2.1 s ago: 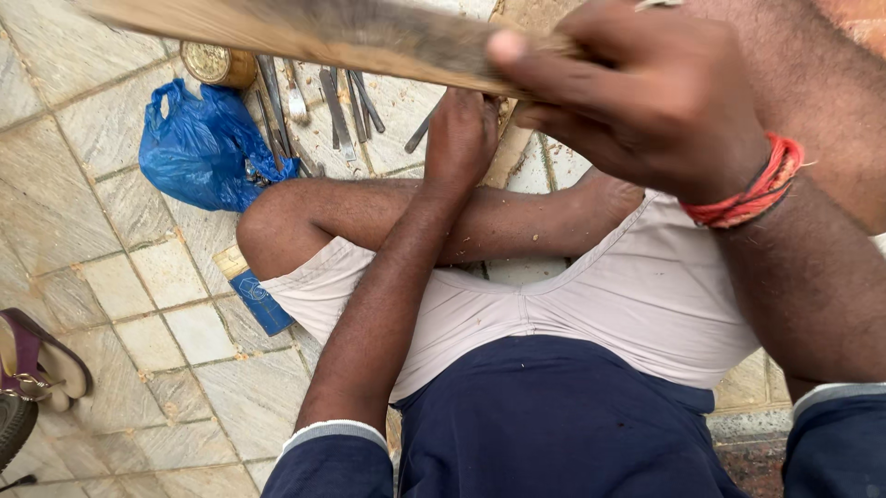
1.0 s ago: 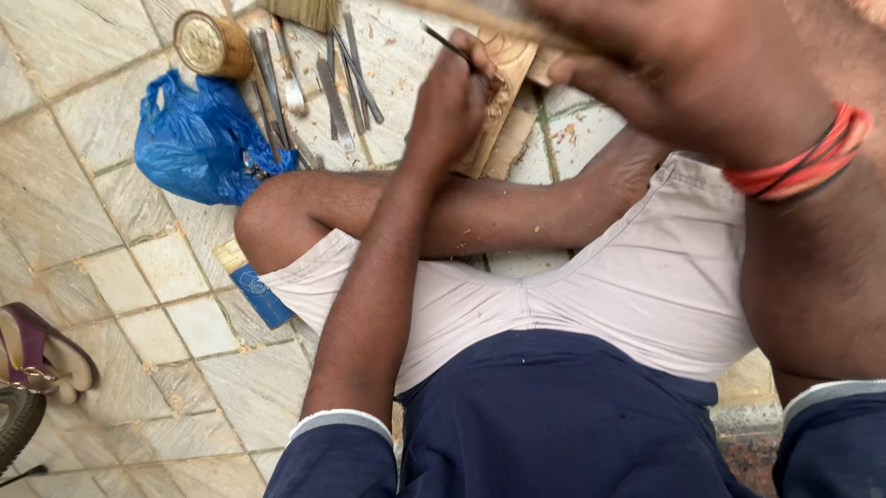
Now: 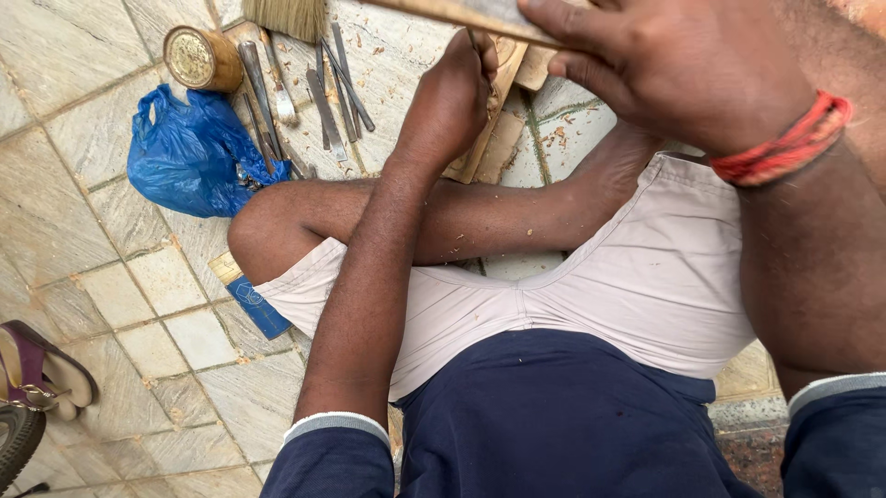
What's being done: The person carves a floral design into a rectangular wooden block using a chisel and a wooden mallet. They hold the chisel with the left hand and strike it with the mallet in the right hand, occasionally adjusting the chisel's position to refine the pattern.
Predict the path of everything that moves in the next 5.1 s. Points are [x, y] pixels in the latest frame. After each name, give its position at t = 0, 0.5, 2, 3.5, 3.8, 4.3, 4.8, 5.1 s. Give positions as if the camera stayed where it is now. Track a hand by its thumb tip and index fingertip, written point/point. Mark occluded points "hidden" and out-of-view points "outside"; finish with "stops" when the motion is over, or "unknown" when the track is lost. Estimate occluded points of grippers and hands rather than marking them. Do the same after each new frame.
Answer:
flat wooden mallet: [478, 14] [666, 9] hidden hidden hidden hidden hidden hidden
thin metal chisel: [473, 44] [473, 50] [453, 93] hidden [530, 171] [514, 180] [514, 172] [372, 27]
left hand: [477, 69]/[486, 68] [477, 69]/[487, 64] [474, 93]/[482, 93] [512, 123]/[525, 111] [510, 126]/[524, 106] [509, 133]/[520, 129] [494, 114]/[497, 115] [383, 70]/[375, 49]
right hand: [568, 45]/[585, 19] [605, 20]/[635, 37] [677, 9]/[664, 13] [668, 9]/[660, 25] [671, 3]/[668, 31] [676, 10]/[673, 30] [666, 13]/[670, 38] [681, 1]/[684, 36]

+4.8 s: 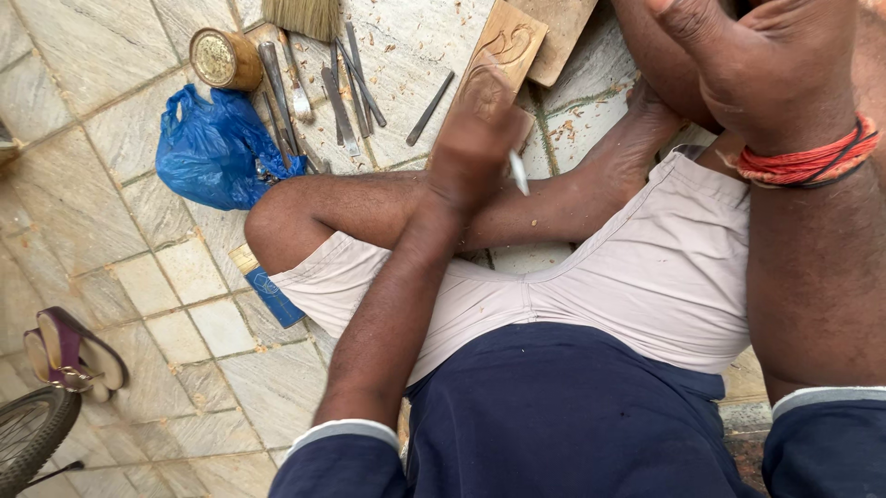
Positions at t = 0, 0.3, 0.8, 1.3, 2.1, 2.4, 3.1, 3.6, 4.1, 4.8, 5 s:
flat wooden mallet: hidden hidden hidden hidden hidden [668, 48] [562, 51] [537, 62] [577, 55] [571, 51] [570, 50]
thin metal chisel: [516, 166] [377, 26] [387, 46] [381, 53] [363, 74] stops
dark tapered metal chisel: [431, 108] [431, 108] [431, 108] [400, 59] [479, 67] [488, 69] [486, 67] [485, 61] [489, 66] [474, 49] [476, 51]
left hand: [497, 108]/[501, 110] [390, 66]/[382, 45] [417, 95]/[408, 93] [427, 72]/[416, 58] [499, 76]/[499, 64] [495, 80]/[503, 67] [490, 81]/[497, 64] [492, 73]/[495, 63] [498, 71]/[504, 68] [485, 54]/[494, 53] [496, 60]/[502, 56]
right hand: [663, 4]/[668, 29] outside/[682, 26] [709, 6]/[693, 18] [718, 7]/[703, 45] [681, 36]/[680, 29] [617, 55]/[634, 14] [556, 103]/[563, 33] [542, 114]/[546, 41] [550, 94]/[554, 33] [667, 12]/[662, 59] [651, 11]/[633, 57]

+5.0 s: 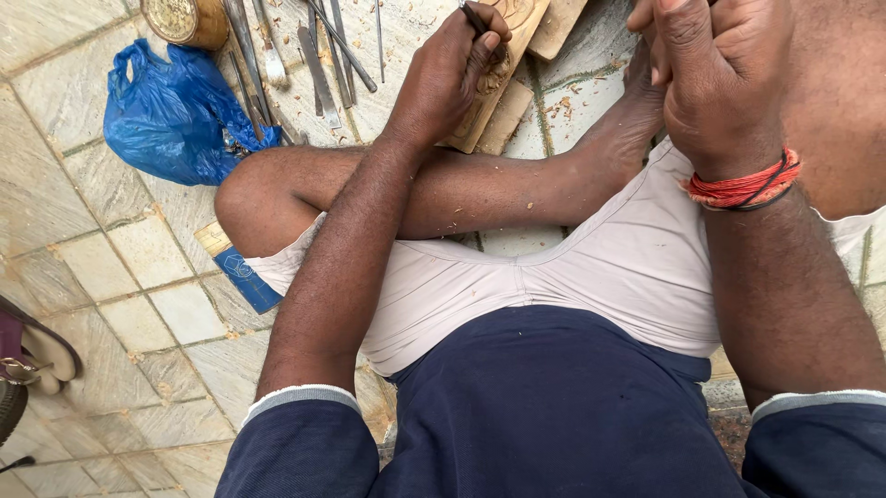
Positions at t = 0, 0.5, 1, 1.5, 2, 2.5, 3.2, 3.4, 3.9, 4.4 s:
flat wooden mallet: [584, 26] [580, 23] [520, 15] hidden hidden hidden outside outside outside outside
dark tapered metal chisel: [478, 24] [494, 22] [487, 29] [480, 35] [474, 41] [434, 17] [483, 51] [469, 38] [436, 7] [436, 7]
carved wooden block: [494, 69] [494, 69] [494, 69] [494, 69] [494, 69] [494, 69] [461, 74] [464, 88] stops
left hand: [494, 35]/[501, 30] [501, 42]/[502, 21] [504, 30]/[496, 22] [502, 38]/[501, 31] [485, 41]/[495, 31] [458, 31]/[467, 41] [475, 103]/[464, 59] [399, 39]/[388, 33] outside outside
right hand: outside/[646, 37] [586, 73]/[596, 5] [553, 67]/[552, 4] [619, 4]/[623, 39] outside/[663, 21] outside/[665, 20] outside outside outside outside

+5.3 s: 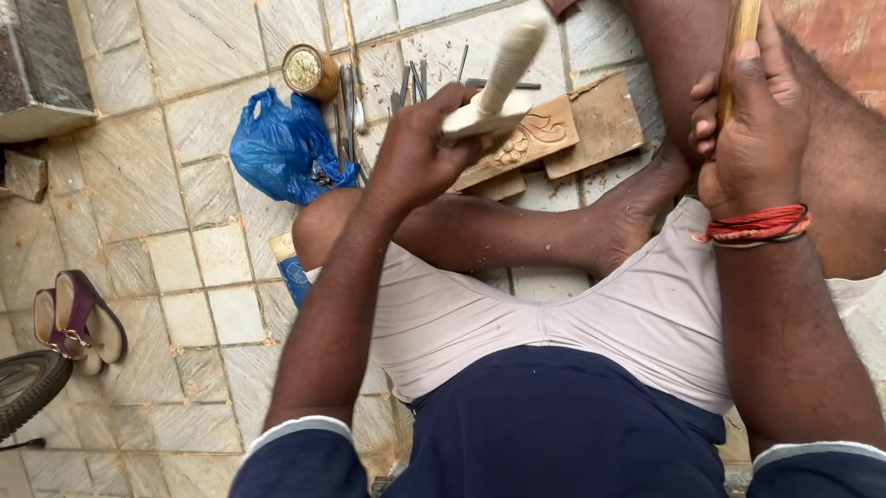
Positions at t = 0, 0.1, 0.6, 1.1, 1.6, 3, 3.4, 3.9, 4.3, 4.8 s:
flat wooden mallet: [741, 41] [738, 39] [727, 40] [730, 49] [734, 52] [731, 21] [719, 42] [712, 59] [705, 57] [711, 69]
thin metal chisel: [461, 72] [461, 72] [461, 72] [461, 72] [461, 72] [461, 72] [462, 101] [462, 134] [470, 145] [481, 158]
wide paintbrush with pale handle: [489, 113] [503, 114] [504, 123] [513, 138] [507, 154] [493, 6] [493, 6] [493, 6] hidden hidden
left hand: [490, 143]/[487, 111] [503, 142]/[502, 108] [507, 144]/[509, 106] [501, 156]/[512, 116] [493, 165]/[509, 132] [457, 90]/[435, 85] [450, 86]/[440, 87] [466, 126]/[463, 114] [496, 157]/[503, 153] [501, 161]/[511, 156]
right hand: [746, 53]/[756, 9] [742, 54]/[755, 10] [735, 56]/[749, 13] [737, 56]/[744, 14] [741, 58]/[745, 14] [737, 41]/outside [729, 39]/[726, 4] [719, 54]/[721, 12] [716, 53]/[720, 22] [724, 48]/[710, 29]

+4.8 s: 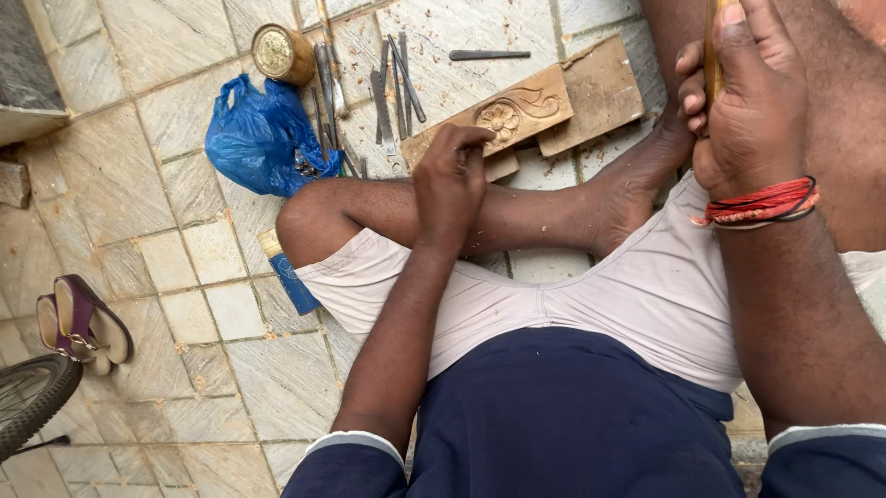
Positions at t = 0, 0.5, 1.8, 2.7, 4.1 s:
flat wooden mallet: [718, 35] [710, 45] [695, 36] [675, 11] [628, 39]
thin metal chisel: [467, 149] [458, 150] [444, 122] [442, 82] [442, 82]
long dark metal chisel: [406, 84] [406, 84] [406, 84] [406, 84] [488, 86]
left hand: [489, 147]/[499, 142] [465, 145]/[476, 138] [463, 122]/[467, 114] [368, 87]/[362, 90] [495, 103]/[489, 92]
right hand: [734, 9]/outside [726, 7]/outside [707, 24]/outside [702, 43]/[678, 68] [624, 62]/[628, 12]

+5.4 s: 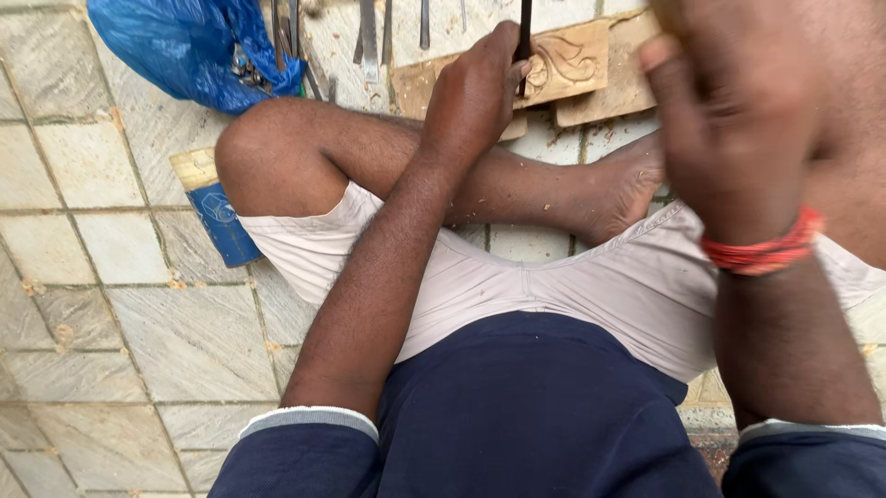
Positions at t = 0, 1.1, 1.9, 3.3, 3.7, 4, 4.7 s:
flat wooden mallet: [669, 17] [661, 45] [680, 58] [641, 41] [501, 20] [483, 16] [549, 24]
long dark metal chisel: [525, 41] [504, 40] [516, 45] [479, 47] [495, 63] [505, 68] [503, 58]
left hand: [520, 64]/[513, 48] [517, 67]/[508, 54] [518, 70]/[512, 52] [505, 64]/[491, 50] [505, 70]/[486, 65] [511, 68]/[488, 54] [519, 75]/[493, 54]
right hand: [629, 60]/outside [652, 118]/[707, 25] [651, 134]/[710, 36] [657, 116]/[686, 35] [572, 84]/[559, 25] [586, 92]/[569, 32] [620, 94]/[590, 45]

